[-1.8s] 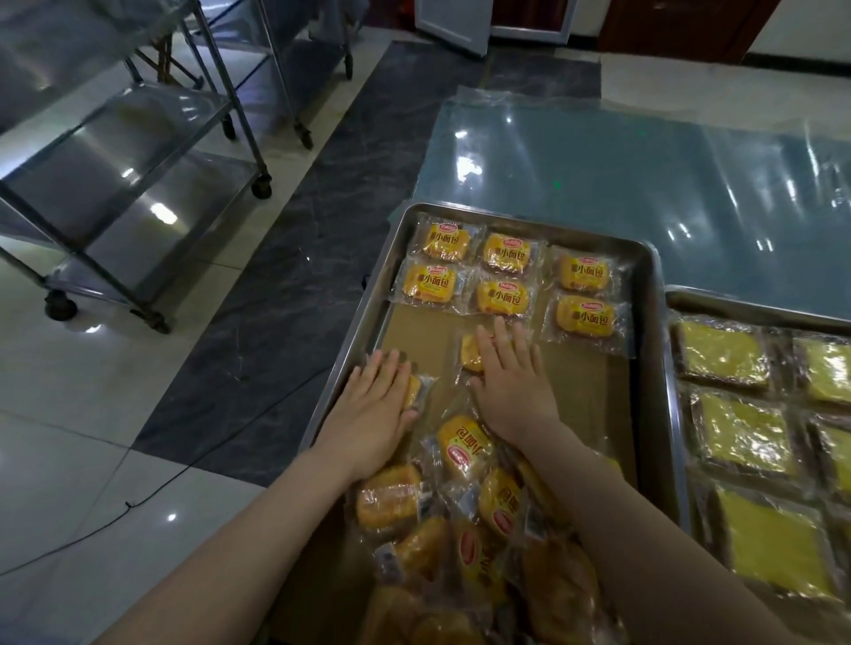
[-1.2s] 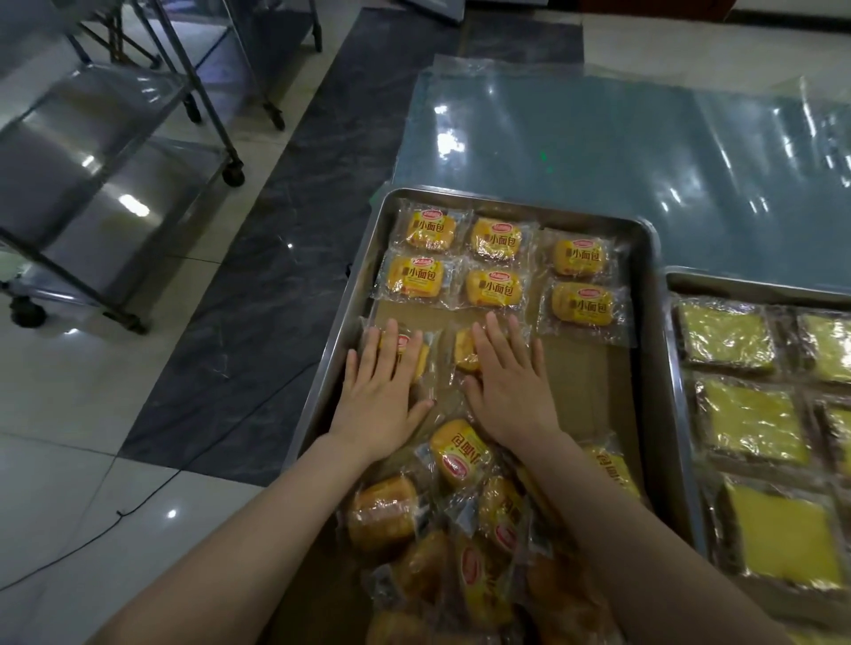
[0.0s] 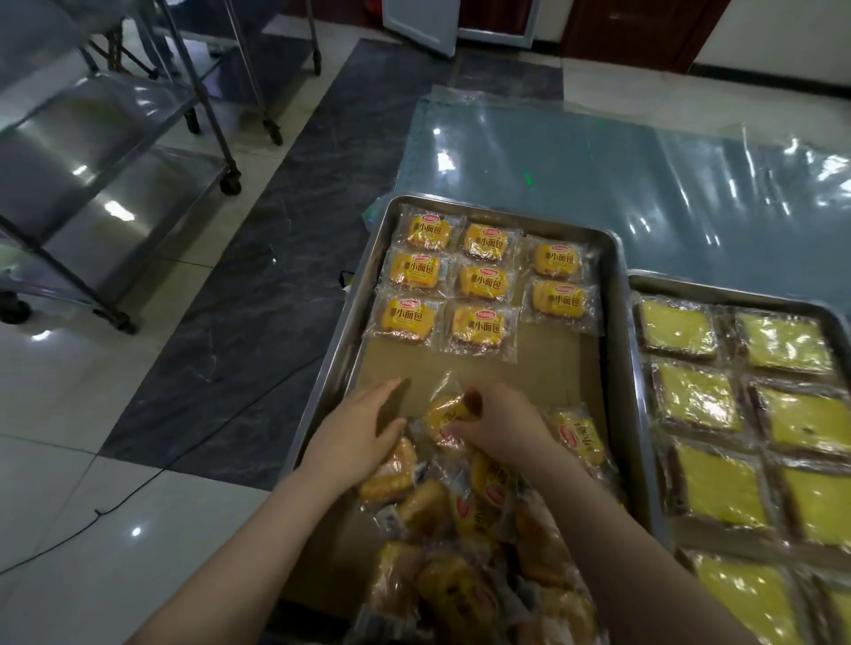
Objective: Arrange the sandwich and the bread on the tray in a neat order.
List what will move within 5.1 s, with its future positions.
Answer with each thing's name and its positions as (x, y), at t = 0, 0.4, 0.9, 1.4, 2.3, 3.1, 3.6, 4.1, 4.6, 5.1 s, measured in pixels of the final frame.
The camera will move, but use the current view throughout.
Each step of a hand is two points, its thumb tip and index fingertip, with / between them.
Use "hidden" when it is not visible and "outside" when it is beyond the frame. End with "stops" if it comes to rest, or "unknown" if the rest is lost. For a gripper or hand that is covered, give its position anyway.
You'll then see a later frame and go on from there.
wrapped yellow bread bun: (448, 419) (492, 375) (557, 353) (549, 365) hidden hidden (560, 338) stops
wrapped yellow bread bun: (387, 472) (387, 463) (391, 390) (387, 379) (387, 360) stops
wrapped yellow bread bun: (489, 479) (489, 479) (489, 479) (489, 479) (489, 479) (489, 479) (489, 479) (489, 479) (474, 468) (445, 419)
wrapped yellow bread bun: (580, 440) (580, 440) (580, 440) (580, 440) (580, 440) (580, 440) (578, 424) (577, 408) (556, 442) (567, 416)
wrapped yellow bread bun: (541, 453) (541, 453) (541, 453) (541, 453) (541, 453) (541, 453) (541, 453) (541, 453) (541, 453) (509, 422)
left hand: (406, 417)/(405, 367) (389, 443)/(400, 408) (419, 406)/(417, 354) (432, 403)/(426, 349) (518, 337)/(519, 281) (493, 351)/(521, 287) (433, 360)/(431, 304) (406, 364)/(401, 312) (435, 445)/(427, 414) (414, 398)/(416, 407)
right hand: (441, 425)/(459, 403) (505, 382)/(547, 325) (572, 355)/(593, 337) (546, 362)/(572, 341) (529, 321)/(532, 283) (527, 314)/(548, 281) (536, 363)/(546, 322) (568, 408)/(570, 380) (546, 467)/(551, 439) (558, 417)/(551, 399)

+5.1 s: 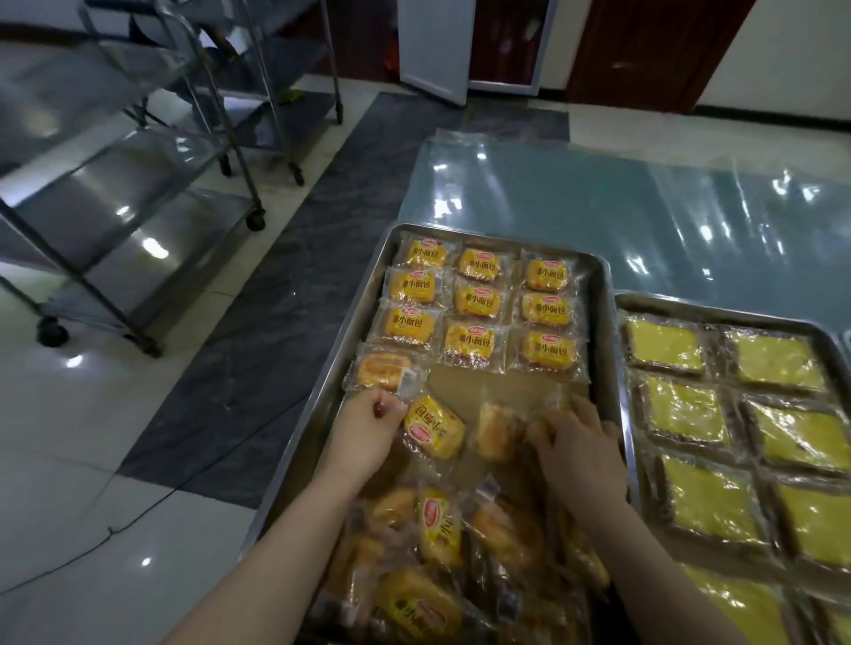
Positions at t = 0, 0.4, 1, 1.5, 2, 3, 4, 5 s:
wrapped yellow bread bun: (433, 426) (422, 379) (434, 400) (470, 406) (462, 403) stops
wrapped yellow bread bun: (556, 428) (555, 414) (569, 397) (560, 404) stops
wrapped yellow bread bun: (497, 432) (485, 428) (533, 408) (558, 458) (542, 453) (571, 448) (554, 469) hidden
wrapped yellow bread bun: (507, 532) (507, 532) (507, 532) (507, 532) (507, 532) (388, 440) (387, 428) (378, 448)
left hand: (403, 403)/(404, 411) (416, 340)/(418, 332) (438, 336)/(450, 340) (508, 384)/(517, 355) (493, 460)/(497, 404) (363, 424)/(352, 407) (356, 419)/(360, 408) (383, 383)/(398, 354)
right hand: (542, 425)/(538, 410) (534, 423)/(546, 385) (533, 428)/(535, 398) (583, 470)/(604, 420) (548, 453)/(574, 414) (554, 445)/(631, 417) (531, 474)/(527, 435) (536, 424)/(544, 389)

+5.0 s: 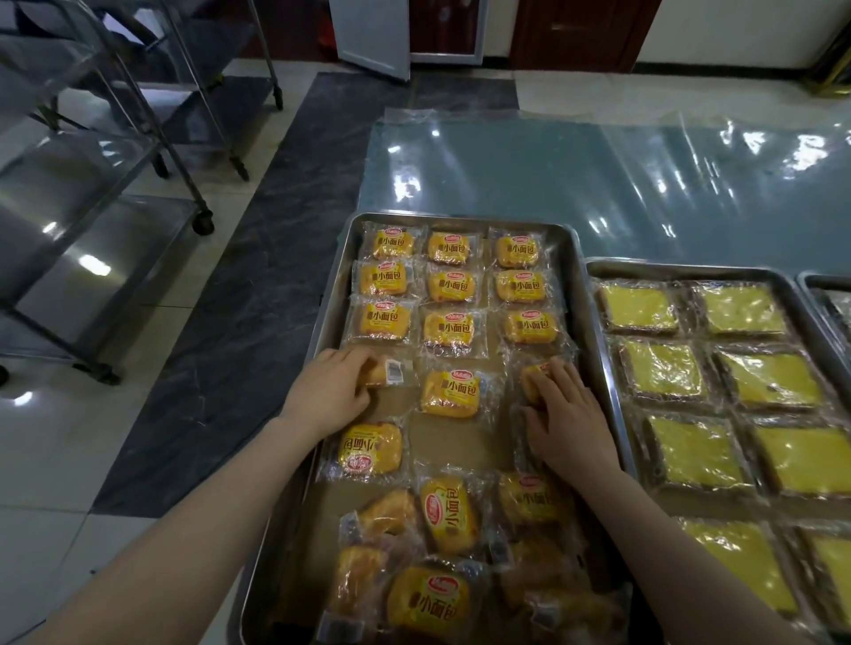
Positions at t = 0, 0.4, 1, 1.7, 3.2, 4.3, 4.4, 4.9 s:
wrapped yellow bread bun: hidden hidden hidden hidden (550, 458) (537, 447) (546, 453) (541, 432)
wrapped yellow bread bun: (370, 448) (370, 448) (370, 448) (362, 442) hidden (355, 421) stops
wrapped yellow bread bun: (448, 512) (448, 512) (448, 512) (448, 512) (448, 512) (448, 512) (448, 512) (462, 491)
left hand: (367, 385)/(378, 352) (364, 362)/(373, 345) (401, 405)/(402, 362) (375, 453)/(343, 393) (421, 424)/(399, 354) (407, 451)/(412, 409) (408, 473)/(422, 443) (447, 496)/(472, 443)
right hand: (526, 405)/(530, 368) (526, 405)/(531, 369) (525, 406)/(531, 370) (509, 416)/(528, 363) (485, 418)/(503, 346) (541, 435)/(530, 412) (552, 459)/(540, 431) (542, 448)/(517, 416)

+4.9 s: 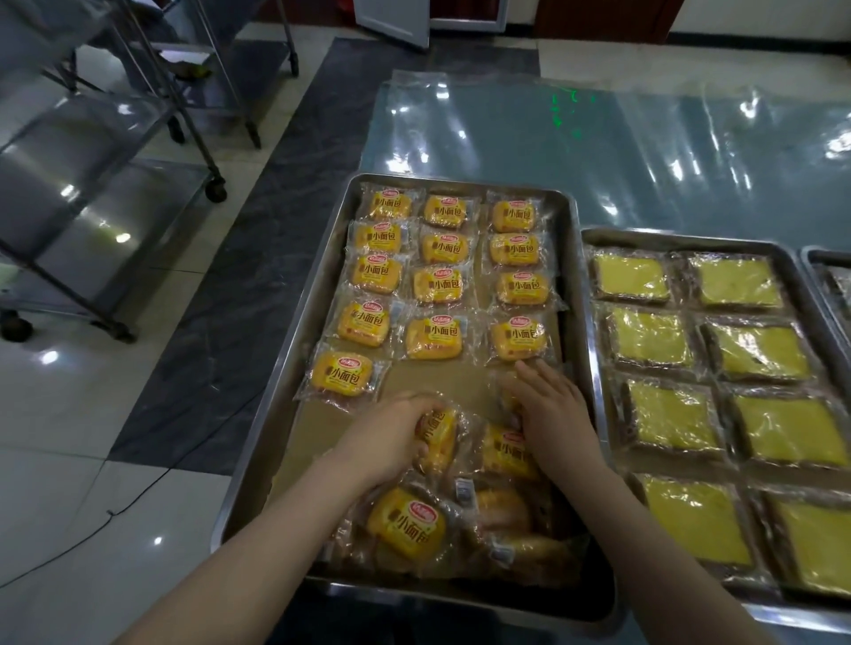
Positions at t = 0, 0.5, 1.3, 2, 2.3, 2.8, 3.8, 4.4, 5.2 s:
wrapped yellow bread bun: (436, 438) (429, 397) (440, 389) stops
wrapped yellow bread bun: (509, 451) (509, 451) (509, 451) (526, 463) (527, 453) stops
wrapped yellow bread bun: (364, 452) (364, 452) (364, 463) (364, 473) (352, 471) (354, 472) (445, 431) (453, 439) (410, 418)
wrapped yellow bread bun: (330, 516) (330, 516) (330, 516) (330, 516) (330, 516) (301, 507) (349, 436) (332, 454) (314, 457)
left hand: (423, 442)/(450, 395) (465, 437)/(450, 376) (429, 437)/(455, 387) (356, 486)/(375, 426) (325, 492)/(332, 429) (286, 472)/(299, 445) (321, 449)/(316, 452) (322, 441)/(350, 416) (385, 456)/(380, 434)
right hand: (520, 404)/(498, 374) (490, 418)/(498, 367) (507, 436)/(520, 388) (514, 482)/(506, 428) (483, 493)/(489, 431) (368, 467)/(382, 438) (456, 442)/(454, 409) (471, 439)/(463, 414) (426, 465)/(400, 460)

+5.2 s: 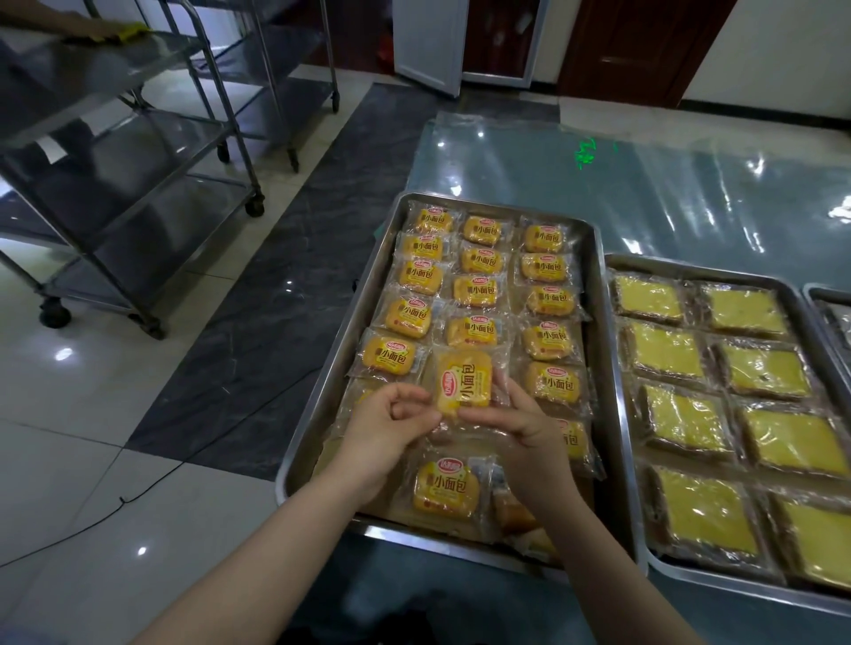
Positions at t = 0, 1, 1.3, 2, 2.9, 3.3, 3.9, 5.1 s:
wrapped yellow bread bun: (464, 382) (521, 414) (481, 427) (462, 434) (456, 434) (468, 433) stops
wrapped yellow bread bun: (445, 485) (458, 490) (378, 478) (374, 486) (383, 489) (376, 482) stops
wrapped yellow bread bun: (513, 505) (513, 505) (513, 505) (513, 505) (513, 505) (513, 505) (549, 518) (478, 475)
wrapped yellow bread bun: (537, 543) (537, 543) (537, 543) (537, 543) (537, 543) (537, 543) (603, 522) (589, 466)
left hand: (437, 416)/(433, 399) (427, 488)/(424, 497) (344, 483)/(342, 471) (353, 466)/(340, 457) (413, 444)/(403, 378) (469, 457)/(494, 430) (528, 520)/(557, 496) (477, 473)/(480, 449)
right hand: (471, 429)/(455, 414) (542, 410)/(551, 390) (496, 420)/(509, 385) (441, 452)/(428, 405) (454, 407)/(460, 364) (568, 458)/(563, 469) (603, 501)/(597, 488) (612, 472)/(604, 452)

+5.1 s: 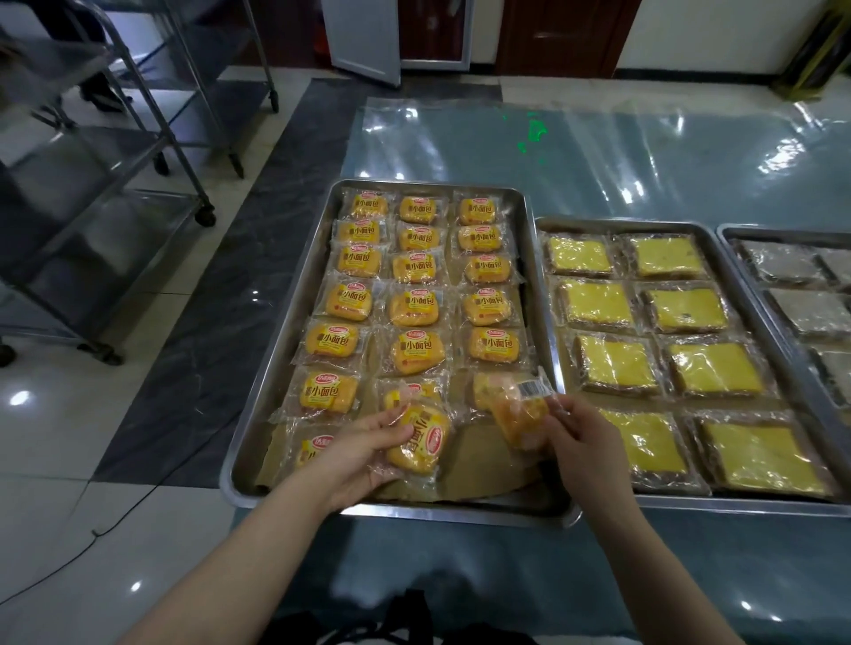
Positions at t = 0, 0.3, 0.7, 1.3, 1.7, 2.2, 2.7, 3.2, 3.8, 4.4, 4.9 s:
wrapped yellow bread bun: (418, 438) (395, 428) (395, 417) (383, 412) (382, 421) (386, 425) (403, 435) (410, 457) (403, 453) (401, 453) (407, 457)
wrapped yellow bread bun: (521, 414) (504, 454) (495, 454) (504, 447) (484, 457) (489, 459) hidden hidden (475, 455) stops
left hand: (417, 436)/(423, 415) (390, 422)/(404, 411) (387, 404)/(401, 395) (372, 403)/(379, 388) (369, 408)/(377, 395) (376, 401)/(385, 397) (366, 416)/(384, 417) (333, 431)/(337, 387) (350, 424)/(338, 372) stops
right hand: (545, 417)/(535, 399) (513, 470)/(498, 444) (490, 462)/(483, 414) (516, 416)/(547, 412) (508, 445)/(509, 438) (460, 473)/(464, 417) (409, 451)/(411, 424) (415, 440)/(413, 427) (381, 448)/(394, 386) (360, 451)/(379, 385) (450, 426)/(475, 366)

